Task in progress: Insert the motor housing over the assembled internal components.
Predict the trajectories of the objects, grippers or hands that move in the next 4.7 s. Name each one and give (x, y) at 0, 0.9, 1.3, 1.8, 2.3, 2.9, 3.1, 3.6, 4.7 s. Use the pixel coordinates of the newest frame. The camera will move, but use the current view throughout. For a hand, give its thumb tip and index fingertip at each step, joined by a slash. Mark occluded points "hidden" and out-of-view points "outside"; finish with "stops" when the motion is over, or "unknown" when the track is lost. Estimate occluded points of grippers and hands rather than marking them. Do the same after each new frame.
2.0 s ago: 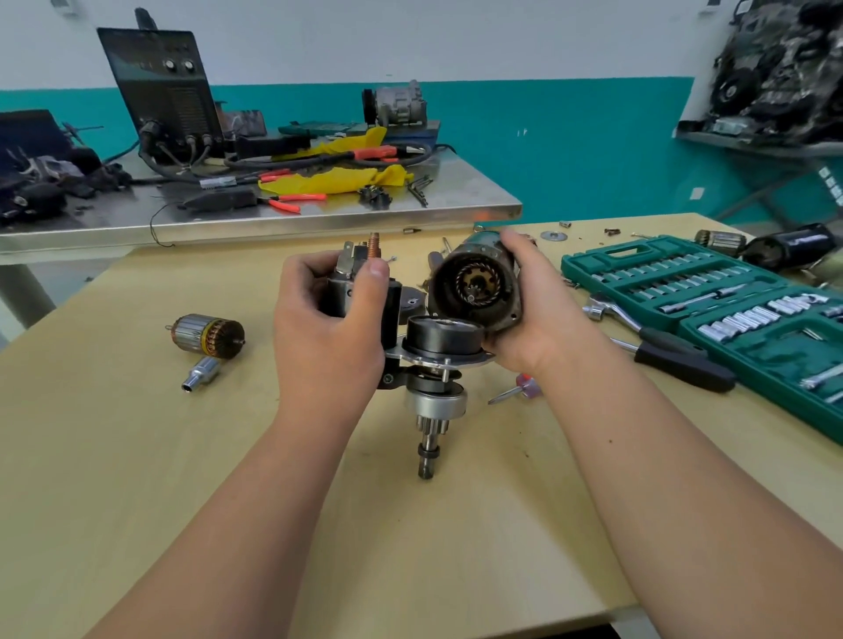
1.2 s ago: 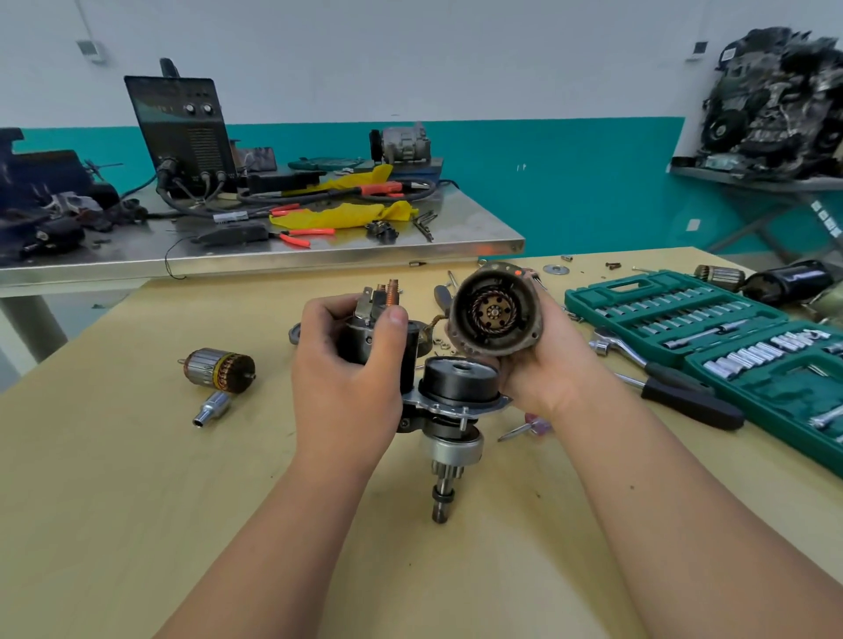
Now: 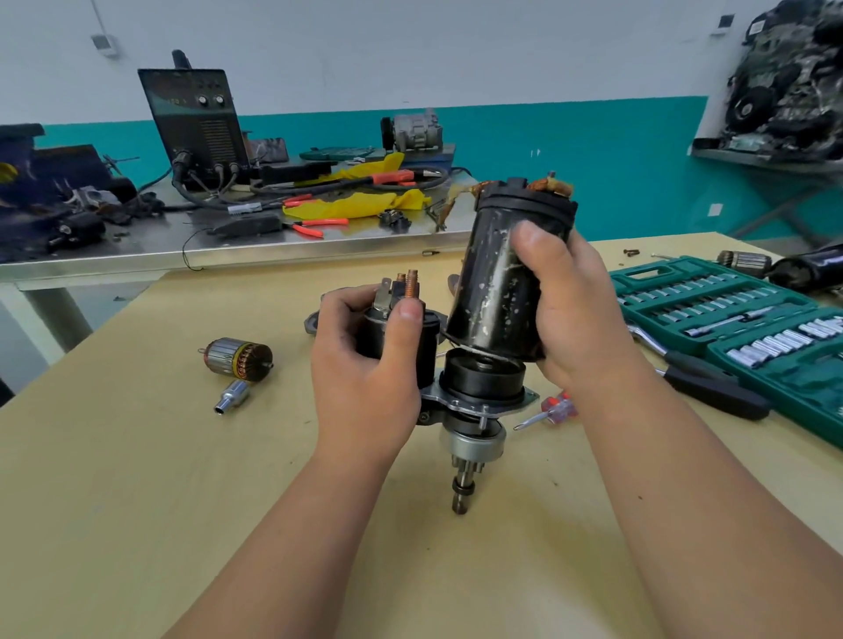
black cylindrical motor housing: (508, 273) (481, 306) (479, 312) (480, 315) (495, 322) (435, 352) (430, 366) (419, 341) (429, 325)
starter drive and solenoid assembly: (448, 397) (431, 400) (430, 402) (427, 408) (433, 414) (478, 468) (496, 432) (490, 426) (491, 420)
left hand: (405, 304)/(391, 298) (398, 300)/(384, 300) (395, 298)/(383, 300) (393, 294)/(385, 300) (412, 297)/(383, 299) (492, 372)/(451, 292) (444, 366)/(449, 314) (480, 351)/(428, 276) (487, 362)/(437, 268)
right hand: (498, 237)/(484, 223) (473, 259)/(460, 248) (469, 286)/(463, 248) (434, 315)/(472, 249) (462, 338)/(465, 271) (518, 325)/(478, 301) (519, 306)/(494, 291) (492, 359)/(489, 312) (505, 330)/(507, 317)

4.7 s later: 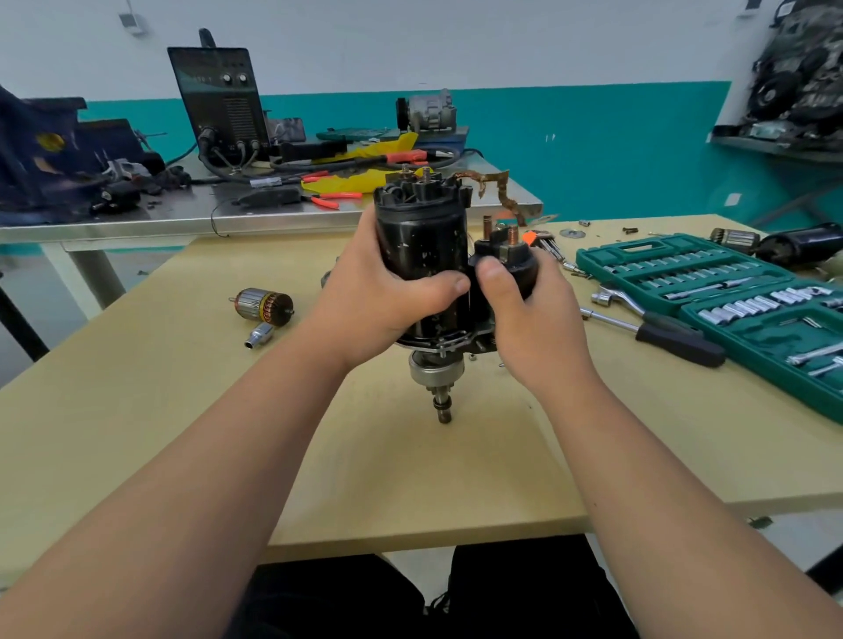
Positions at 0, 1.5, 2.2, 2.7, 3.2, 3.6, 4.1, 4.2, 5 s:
black cylindrical motor housing: (424, 257) (378, 342) (409, 316) (390, 313) (395, 315) (410, 316) (399, 318) (377, 323) (277, 324)
starter drive and solenoid assembly: (472, 337) (418, 286) (433, 268) (391, 260) (393, 260) (423, 267) (406, 265) (389, 266) (289, 267)
left hand: (468, 285)/(432, 213) (377, 239)/(419, 328) (394, 251)/(385, 267) (347, 246)/(374, 247) (349, 247)/(396, 251) (382, 252)/(413, 253) (364, 253)/(404, 259) (334, 258)/(373, 259) (236, 266)/(266, 255)
right hand: (484, 261)/(491, 260) (428, 306)/(414, 244) (439, 234)/(457, 268) (376, 238)/(382, 243) (375, 241)/(378, 241) (414, 242)/(409, 244) (395, 228)/(387, 235) (409, 193)/(392, 220) (463, 288)/(454, 288)

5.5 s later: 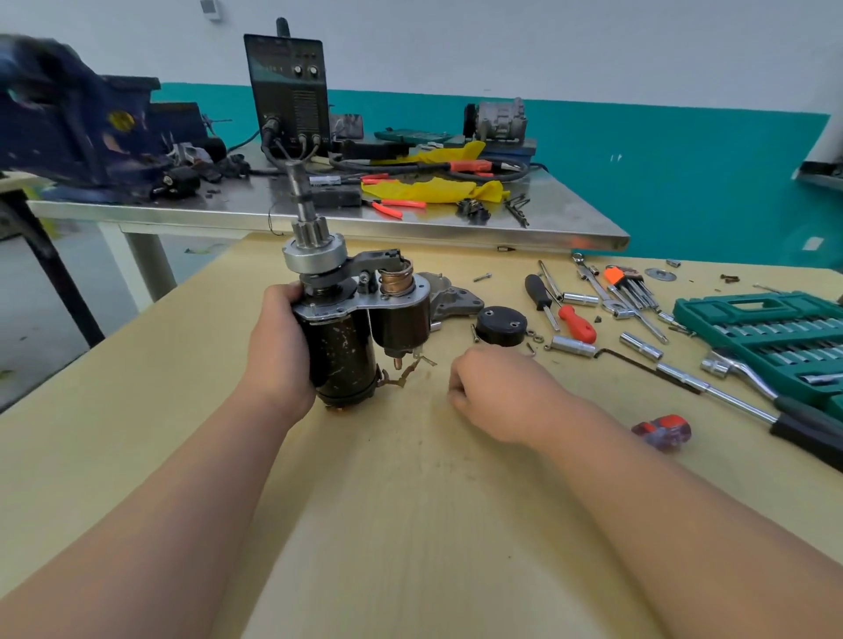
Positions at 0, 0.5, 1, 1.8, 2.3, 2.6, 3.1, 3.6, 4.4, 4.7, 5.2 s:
black cylindrical motor housing: (341, 360) (389, 382) (399, 383) (375, 377) (380, 379) (375, 376) (376, 376) (388, 378) (399, 399) stops
starter drive and solenoid assembly: (358, 298) (420, 320) (432, 329) (390, 315) (401, 320) (393, 316) (401, 315) (412, 320) (425, 321) stops
small steel pin: (482, 367) (513, 337) hidden hidden hidden hidden hidden hidden hidden hidden hidden
left hand: (300, 285)/(338, 278) (359, 298)/(401, 294) (379, 298)/(420, 305) (337, 296)/(383, 292) (346, 296)/(395, 298) (338, 298)/(386, 296) (343, 294)/(372, 280) (348, 296)/(374, 278) (406, 301)/(391, 292) (405, 292)/(391, 293) (398, 298)/(382, 307)
right hand: (454, 387)/(458, 395) (516, 349)/(496, 327) (429, 299)/(424, 279) (382, 250)/(400, 280) (405, 259)/(406, 281) (398, 256)/(396, 274) (430, 234)/(403, 264) (454, 254)/(444, 344) (413, 268)/(426, 334) stops

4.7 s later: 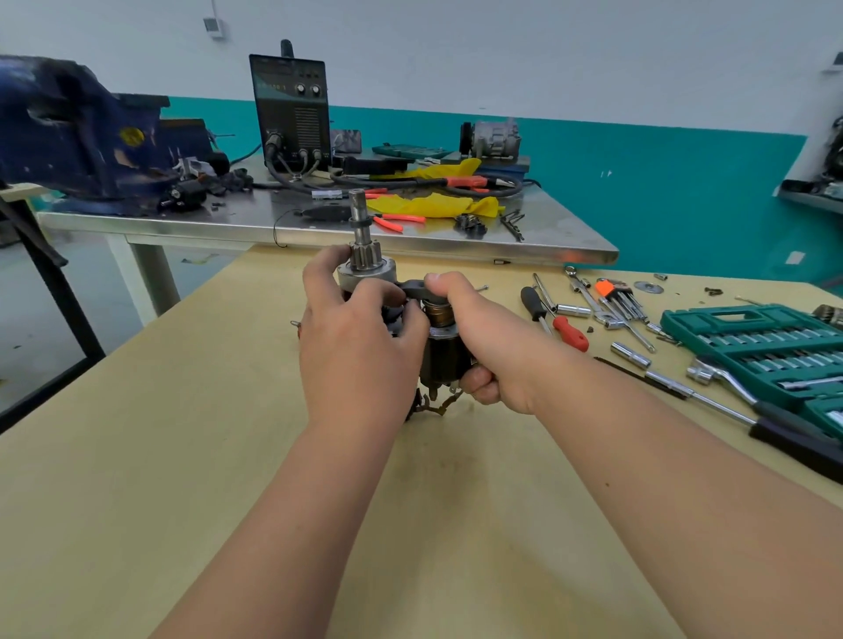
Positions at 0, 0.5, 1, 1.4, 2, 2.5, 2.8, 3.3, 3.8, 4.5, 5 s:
starter drive and solenoid assembly: (432, 329) (436, 332) (431, 333) (434, 334) (404, 321) (418, 322) (415, 323) (438, 336) (441, 335) (434, 336) (424, 330)
left hand: (413, 303)/(400, 304) (407, 309)/(392, 316) (411, 310)/(384, 304) (408, 294)/(386, 308) (476, 408)/(470, 398) (493, 373)/(489, 367) (486, 374)/(485, 377) (407, 307)/(415, 304) (414, 306)/(420, 305) (395, 288)/(400, 298) (401, 313)/(403, 270)
right hand: (420, 279)/(431, 340) (424, 282)/(433, 346) (424, 279)/(429, 343) (428, 280)/(433, 346) (427, 282)/(424, 341) (435, 280)/(434, 352) (431, 286)/(434, 342) (438, 282)/(429, 346) stops

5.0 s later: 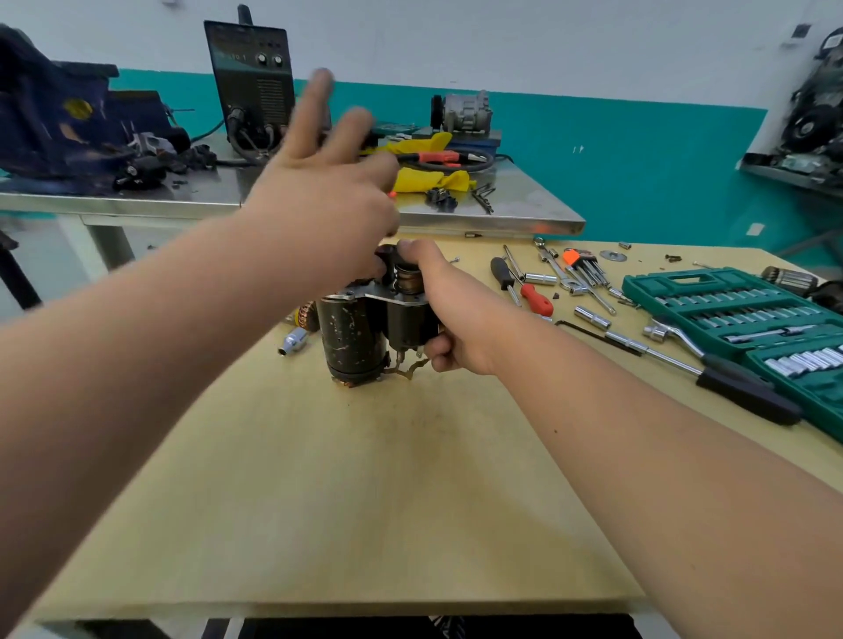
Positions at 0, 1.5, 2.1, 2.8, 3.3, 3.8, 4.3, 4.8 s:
black cylindrical motor housing: (353, 340) (353, 340) (353, 340) (353, 340) (353, 340) (353, 340) (370, 337) (400, 326)
starter drive and solenoid assembly: (390, 295) (381, 285) (377, 284) (374, 281) (376, 282) (383, 288) (403, 291) (428, 277)
left hand: (365, 277)/(367, 236) (394, 255)/(394, 235) (390, 253)/(387, 236) (384, 255)/(380, 238) (387, 256)/(377, 243) (389, 252)/(369, 245) (339, 243)/(363, 269) (384, 248)/(416, 263)
right hand: (400, 246)/(398, 304) (399, 246)/(405, 299) (383, 241)/(392, 294) (376, 239)/(382, 292) (390, 255)/(392, 293) (402, 253)/(397, 300) (425, 248)/(416, 302) (441, 241)/(448, 265)

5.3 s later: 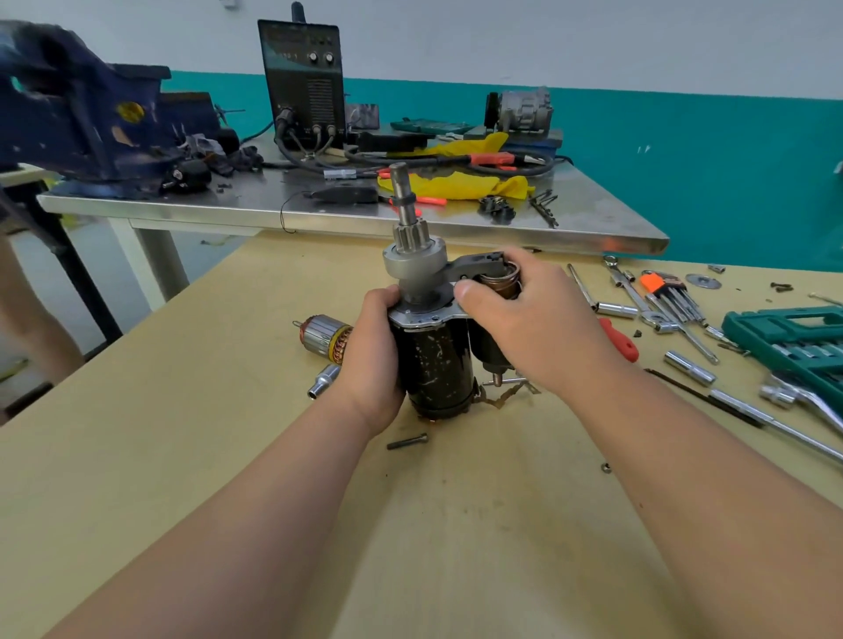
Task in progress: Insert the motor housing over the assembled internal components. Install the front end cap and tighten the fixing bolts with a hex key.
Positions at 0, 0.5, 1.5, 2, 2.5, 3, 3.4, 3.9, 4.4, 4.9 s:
black cylindrical motor housing: (437, 370) (460, 377) (429, 420) (401, 420) (401, 420) (414, 428) (420, 432) (414, 423) (403, 417) (406, 416)
starter drive and solenoid assembly: (448, 307) (479, 311) (467, 348) (436, 345) (436, 350) (460, 361) (468, 367) (455, 354) (439, 344) (444, 343)
grey cast front end cap: hidden hidden hidden hidden (467, 253) (578, 230) (612, 341) (601, 443) (581, 436) (648, 427)
left hand: (399, 288)/(445, 289) (443, 310)/(474, 304) (416, 340)/(433, 343) (381, 347)/(408, 342) (374, 343)/(411, 337) (399, 338)/(427, 338) (411, 342)/(430, 340) (397, 338)/(425, 340) (376, 324)/(418, 324) (381, 327)/(419, 323)
right hand: (458, 278)/(464, 277) (481, 282)/(492, 283) (538, 283)/(525, 302) (470, 318)/(461, 307) (464, 270)/(462, 265) (587, 211)/(559, 209) (651, 316)/(618, 329) (691, 434)/(666, 366) (613, 454)/(566, 374) (605, 321)/(607, 310)

